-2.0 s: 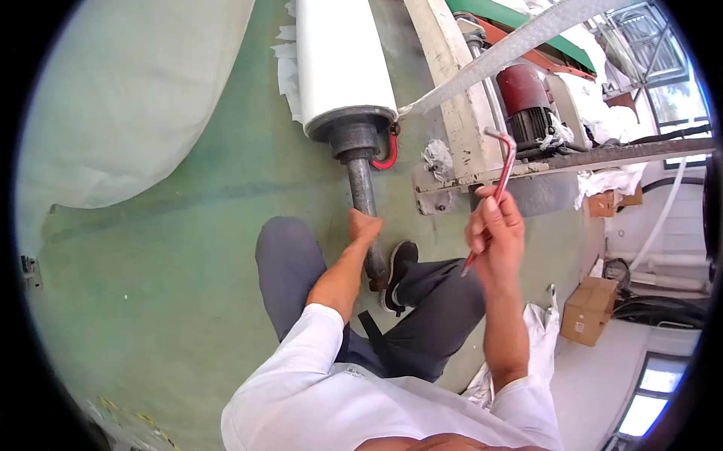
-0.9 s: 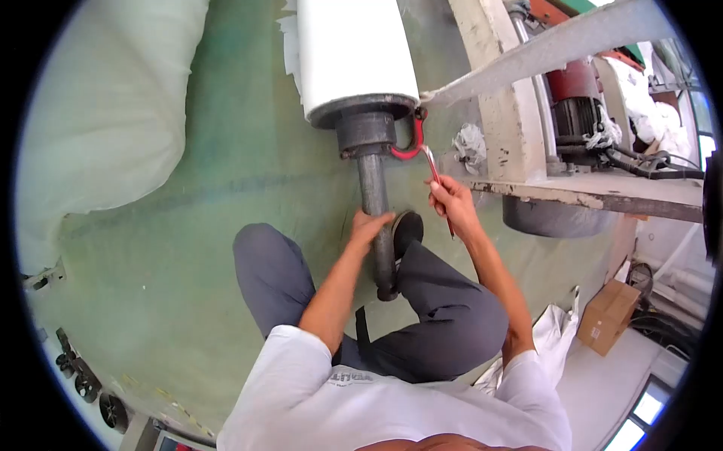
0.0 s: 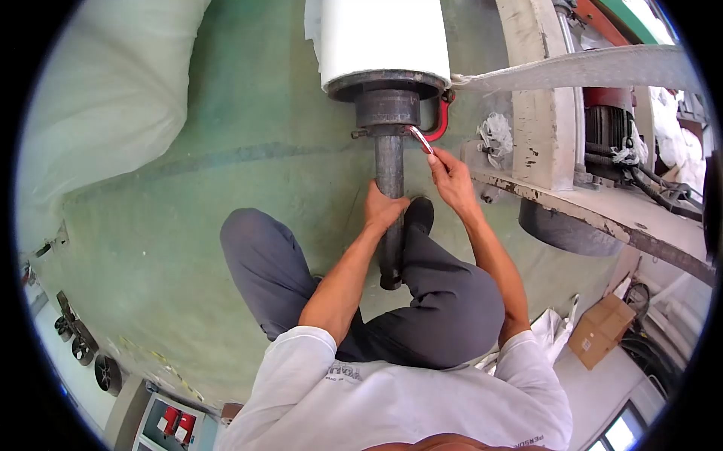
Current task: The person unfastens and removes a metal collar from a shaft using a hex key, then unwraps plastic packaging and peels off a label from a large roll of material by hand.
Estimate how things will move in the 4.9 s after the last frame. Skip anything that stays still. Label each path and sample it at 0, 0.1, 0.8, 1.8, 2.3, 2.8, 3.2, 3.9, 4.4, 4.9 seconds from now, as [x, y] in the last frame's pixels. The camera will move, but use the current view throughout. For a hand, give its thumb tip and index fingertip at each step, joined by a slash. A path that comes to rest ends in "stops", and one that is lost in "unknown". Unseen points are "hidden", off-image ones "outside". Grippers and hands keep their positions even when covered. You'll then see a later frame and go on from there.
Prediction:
red hex key: [428, 149] [428, 150] hidden [443, 137] [443, 144] [436, 143] [437, 139] [431, 127] stops
long steel shaft: [390, 187] [391, 188] [407, 205] [407, 205] [394, 181] [389, 197] stops
left hand: [404, 199]/[384, 183] [404, 199]/[384, 183] [437, 152]/[432, 135] [422, 91]/[412, 97] [406, 177]/[377, 164] [401, 188]/[388, 173] stops
right hand: [431, 158]/[429, 152] [430, 159]/[429, 153] [435, 162]/[434, 154] [458, 147]/[458, 144] [456, 157]/[456, 156] [450, 153]/[449, 150] [455, 149]/[454, 143] [450, 128]/[448, 124] [451, 127]/[450, 122] [448, 121]/[447, 116]

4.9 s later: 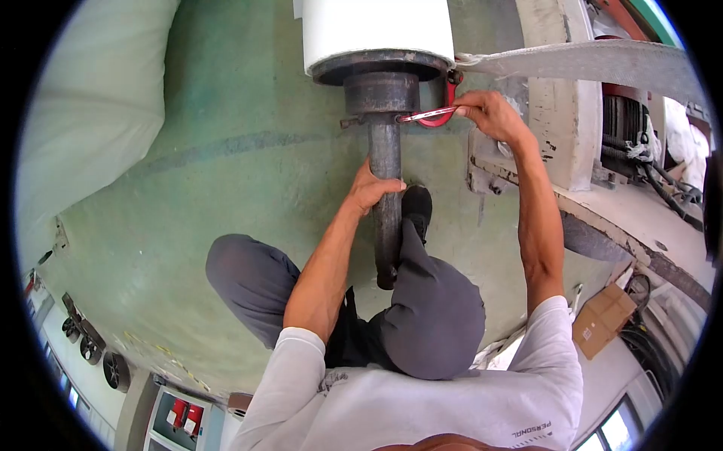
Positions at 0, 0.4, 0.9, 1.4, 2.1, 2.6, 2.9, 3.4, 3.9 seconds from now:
red hex key: [435, 113] [437, 108] [437, 129] [439, 135] [439, 129] [438, 133] [437, 137] [433, 139] [431, 138]
right hand: [457, 109]/[456, 103] [459, 99]/[460, 91] [457, 139]/[460, 134] [456, 147]/[459, 143] [460, 138]/[462, 131] [452, 147]/[450, 144] [452, 151]/[449, 157] [446, 153]/[445, 161] [445, 153]/[444, 158]

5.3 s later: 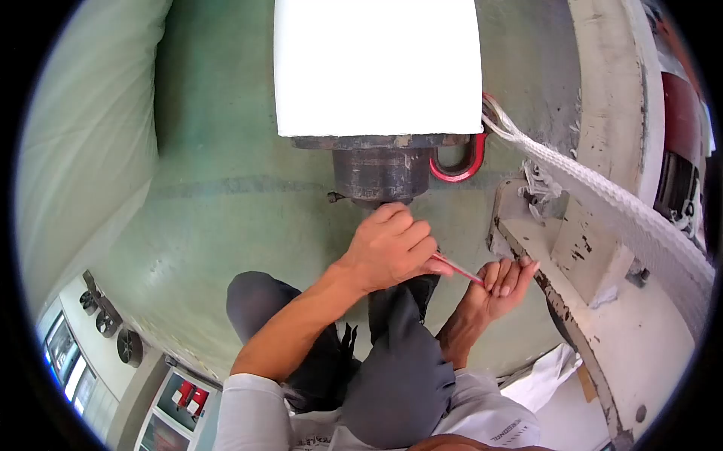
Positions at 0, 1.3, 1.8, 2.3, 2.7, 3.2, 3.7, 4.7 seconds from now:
red hex key: [454, 266] hidden [401, 187] [356, 240] [358, 281] [351, 292] [400, 253] [354, 271]
left hand: [443, 270]/[415, 249] [401, 123]/[373, 68] [383, 200]/[369, 203] [291, 210]/[284, 195] [338, 220]/[348, 231] [346, 214]/[342, 227] [355, 211]/[375, 232] [342, 211]/[337, 233]
right hand: [539, 269]/[525, 264] outside [396, 62]/[433, 80] [395, 286]/[401, 280] [365, 306]/[371, 307] [350, 310]/[348, 316] [436, 284]/[442, 287] [362, 297]/[368, 293]

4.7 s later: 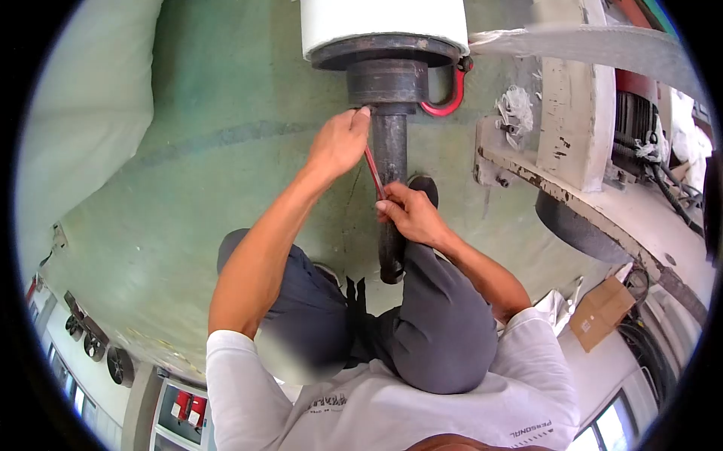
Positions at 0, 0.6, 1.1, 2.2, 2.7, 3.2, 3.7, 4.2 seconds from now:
red hex key: [374, 173] [367, 176] [402, 98] [344, 173] [324, 171] [372, 170] [443, 111] [453, 166]
left hand: [365, 109]/[356, 136] [368, 107]/[355, 130] [365, 96]/[364, 104] [359, 108]/[346, 135] [360, 109]/[341, 129] [365, 110]/[360, 132] [407, 110]/[416, 112] [352, 64]/[333, 75]
right hand: [381, 204]/[385, 202] [373, 209]/[371, 216] [459, 101]/[467, 103] [343, 206]/[346, 206] [318, 190]/[317, 191] [372, 201]/[373, 209] [488, 115]/[485, 109] [460, 173]/[467, 162]

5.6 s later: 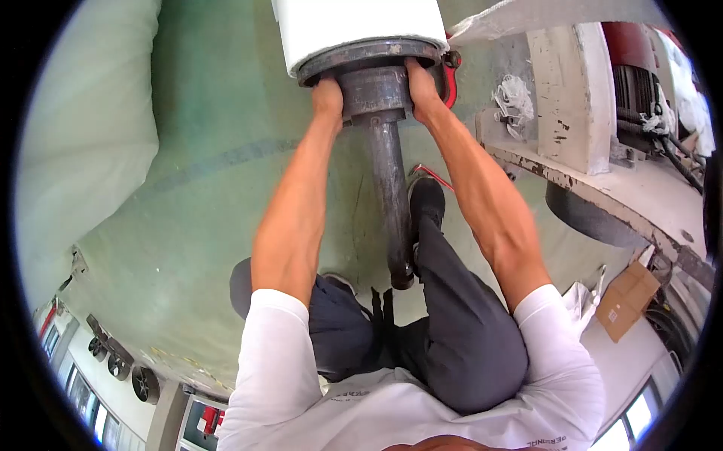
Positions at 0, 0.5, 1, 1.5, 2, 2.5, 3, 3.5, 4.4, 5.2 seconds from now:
red hex key: [437, 178] [437, 178] [437, 178] [437, 178] [440, 180] [468, 173] [452, 165] [446, 167] [458, 181] hidden
long steel shaft: [392, 198] [392, 198] [392, 198] [392, 198] [395, 202] [395, 201] [392, 198] [394, 200] [394, 198] [368, 240]
left hand: [327, 74]/[329, 77] [326, 76]/[331, 80] [329, 78]/[333, 81] [319, 100]/[329, 100] [403, 174]/[399, 170] [406, 184]/[377, 174] [405, 184]/[378, 173] [405, 184]/[376, 173] [407, 184]/[377, 171] [329, 80]/[335, 87]
right hand: [405, 58]/[399, 62] [406, 59]/[401, 64] [409, 63]/[400, 68] [419, 92]/[418, 97] [455, 195]/[456, 189] [471, 197]/[462, 192] [456, 188]/[455, 174] [446, 191]/[449, 175] [466, 184]/[467, 173] [409, 66]/[391, 73]

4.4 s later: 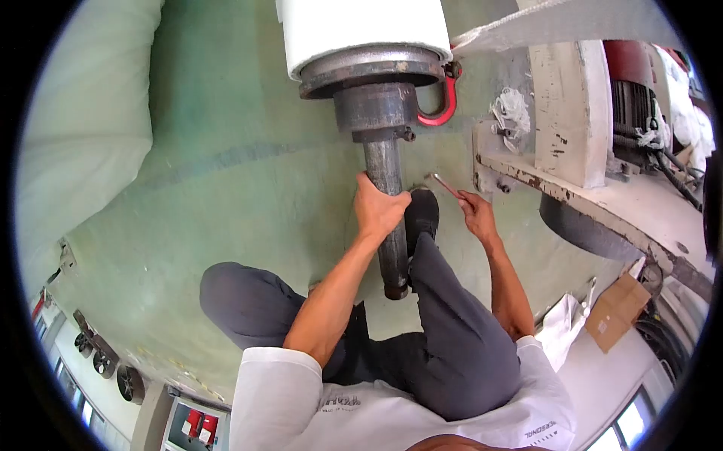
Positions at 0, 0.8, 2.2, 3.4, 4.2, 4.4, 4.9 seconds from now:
flanged metal collar: [374, 91] [375, 83] [375, 111] [347, 145] [355, 165] [355, 164] [362, 259]
long steel shaft: [389, 207] [361, 248] stops
left hand: [403, 194]/[373, 179] [330, 85]/[334, 92] [330, 114]/[342, 117] [308, 163]/[324, 156] [316, 184]/[326, 179] [316, 185]/[326, 177] [328, 269]/[334, 254]
right hand: [462, 195]/[462, 184] [411, 75]/[392, 80] [412, 110]/[396, 111] [379, 157]/[378, 155] [388, 172]/[372, 172] [388, 170]/[372, 171] [392, 259]/[385, 250]

